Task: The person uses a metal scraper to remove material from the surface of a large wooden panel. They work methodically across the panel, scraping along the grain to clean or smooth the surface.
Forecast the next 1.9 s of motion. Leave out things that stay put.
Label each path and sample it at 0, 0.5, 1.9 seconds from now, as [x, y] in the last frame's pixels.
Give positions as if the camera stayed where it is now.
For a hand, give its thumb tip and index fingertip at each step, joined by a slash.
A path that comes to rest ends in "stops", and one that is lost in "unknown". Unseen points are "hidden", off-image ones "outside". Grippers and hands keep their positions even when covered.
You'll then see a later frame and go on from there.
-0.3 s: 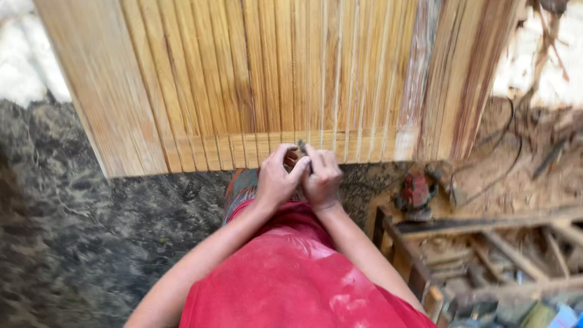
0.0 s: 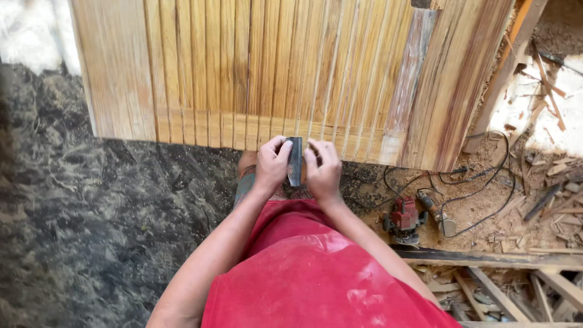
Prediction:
dark metal scraper blade: [294, 160] [300, 143] [306, 119]
left hand: [289, 139]/[291, 144] [295, 137]/[294, 137] [307, 115]/[304, 119]
right hand: [308, 147]/[310, 138] [323, 118]/[324, 119] [389, 49]/[411, 36]

